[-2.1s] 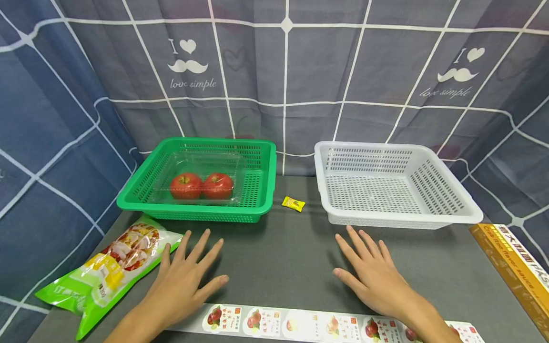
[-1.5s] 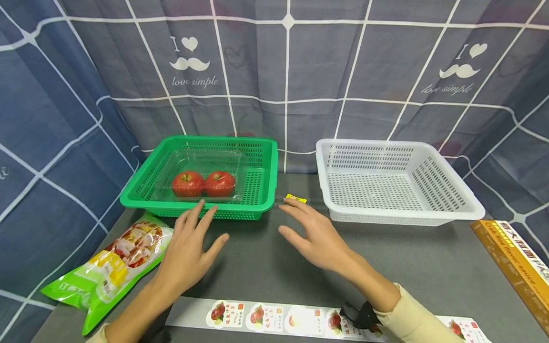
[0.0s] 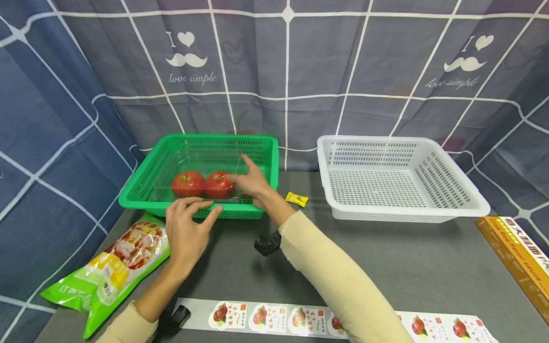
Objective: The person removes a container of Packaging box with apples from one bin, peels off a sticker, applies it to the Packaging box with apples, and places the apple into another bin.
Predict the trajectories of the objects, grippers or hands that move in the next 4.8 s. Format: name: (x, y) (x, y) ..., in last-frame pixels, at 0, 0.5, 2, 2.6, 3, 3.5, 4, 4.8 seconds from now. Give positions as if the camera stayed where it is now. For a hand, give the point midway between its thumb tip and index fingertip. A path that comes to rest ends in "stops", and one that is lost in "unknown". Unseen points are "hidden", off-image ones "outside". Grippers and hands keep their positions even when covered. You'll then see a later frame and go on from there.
clear plastic box with two apples: (202, 172) (202, 177) (259, 166) (295, 211) (308, 243) (304, 256) (306, 261) (309, 255)
right hand: (231, 163) (231, 165) (304, 157) (351, 202) (366, 232) (357, 247) (355, 253) (353, 244)

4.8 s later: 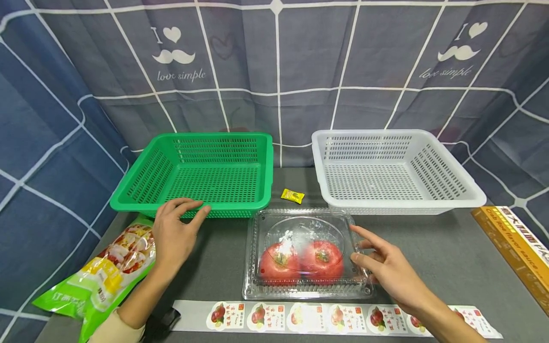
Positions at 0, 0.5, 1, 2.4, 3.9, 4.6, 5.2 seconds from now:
left hand: (201, 208) (200, 208) (202, 224) (201, 311) (194, 321) stops
right hand: (350, 240) (351, 238) (356, 238) (213, 332) (205, 321) (210, 323) (213, 330)

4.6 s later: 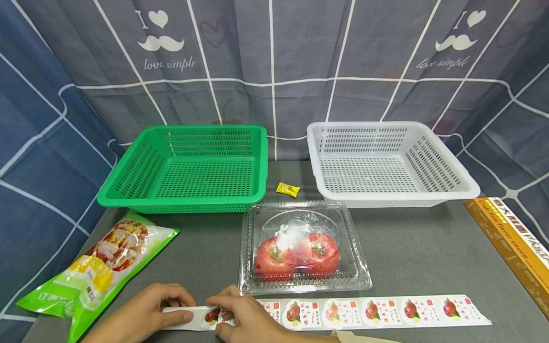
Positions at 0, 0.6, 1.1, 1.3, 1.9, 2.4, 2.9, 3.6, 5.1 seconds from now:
fruit label sticker: (217, 316) (213, 322) (211, 328) (212, 329) (218, 319) (224, 309) (255, 268) (294, 247) (300, 246)
white backing strip of fruit stickers: (323, 313) (322, 317) (322, 321) (322, 322) (322, 323) (325, 316) (340, 314) (321, 317) (322, 315)
left hand: (187, 317) (186, 319) (185, 321) (186, 321) (184, 322) (184, 322) (185, 322) (187, 318) (252, 246)
right hand: (205, 321) (209, 328) (210, 331) (210, 331) outside (226, 306) (249, 271) (295, 240) (302, 235)

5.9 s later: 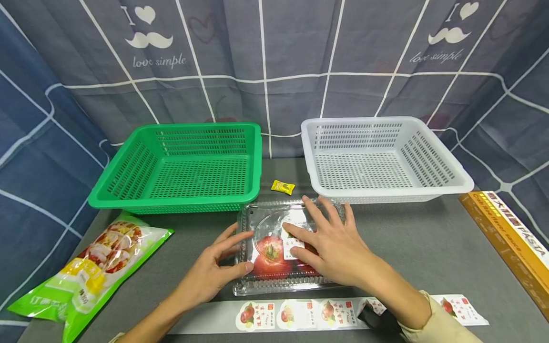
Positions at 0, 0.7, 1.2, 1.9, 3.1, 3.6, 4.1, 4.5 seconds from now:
left hand: (251, 250) (250, 250) (251, 250) (249, 250) (250, 250) (251, 249) (248, 244) (243, 239)
right hand: (285, 240) (299, 233) (295, 252) (295, 244) (302, 226) (326, 215) (392, 185) (413, 179)

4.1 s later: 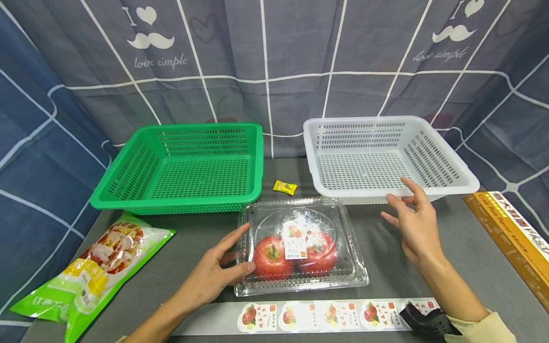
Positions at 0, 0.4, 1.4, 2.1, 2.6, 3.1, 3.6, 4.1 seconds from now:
clear plastic box with two apples: (298, 246) (299, 246) (296, 253) (326, 229) (357, 169) (372, 147) (383, 152) (378, 157)
fruit label sticker: (295, 240) (295, 241) (291, 248) (317, 224) (350, 164) (368, 139) (379, 143) (376, 148)
left hand: (249, 245) (245, 240) (235, 253) (251, 229) (289, 176) (318, 149) (333, 148) (342, 148)
right hand: (395, 185) (417, 179) (414, 182) stops

